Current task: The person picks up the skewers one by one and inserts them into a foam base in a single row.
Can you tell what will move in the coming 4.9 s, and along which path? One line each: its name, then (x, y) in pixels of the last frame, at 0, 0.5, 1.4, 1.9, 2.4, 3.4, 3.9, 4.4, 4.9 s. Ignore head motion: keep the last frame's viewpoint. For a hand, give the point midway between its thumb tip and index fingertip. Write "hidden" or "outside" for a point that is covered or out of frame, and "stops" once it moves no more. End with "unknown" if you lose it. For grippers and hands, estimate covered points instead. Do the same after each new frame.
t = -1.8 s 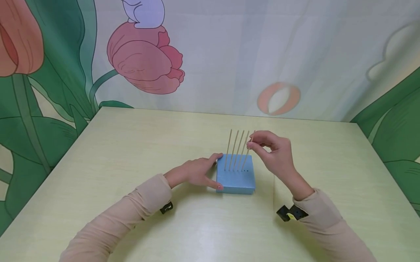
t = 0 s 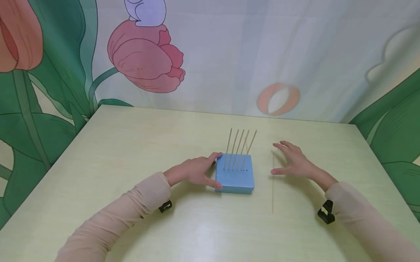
thin bamboo skewer: (273, 182) (273, 181) (274, 181) (277, 170) (277, 152) (259, 144) (251, 150) stops
right hand: (268, 156) (268, 160) (272, 152) (277, 140) (272, 145) (253, 142) (246, 148) (251, 146) (249, 142)

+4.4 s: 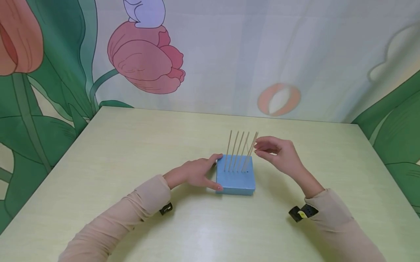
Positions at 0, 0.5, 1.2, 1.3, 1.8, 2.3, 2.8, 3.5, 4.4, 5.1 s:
thin bamboo skewer: (247, 148) (247, 148) (247, 148) (249, 151) (258, 166) (264, 169) (268, 166) (275, 154) (266, 147) (257, 153)
right hand: (252, 147) (250, 143) (244, 143) (244, 144) (251, 145) (258, 139) (263, 134) (269, 141) (260, 144) (251, 151)

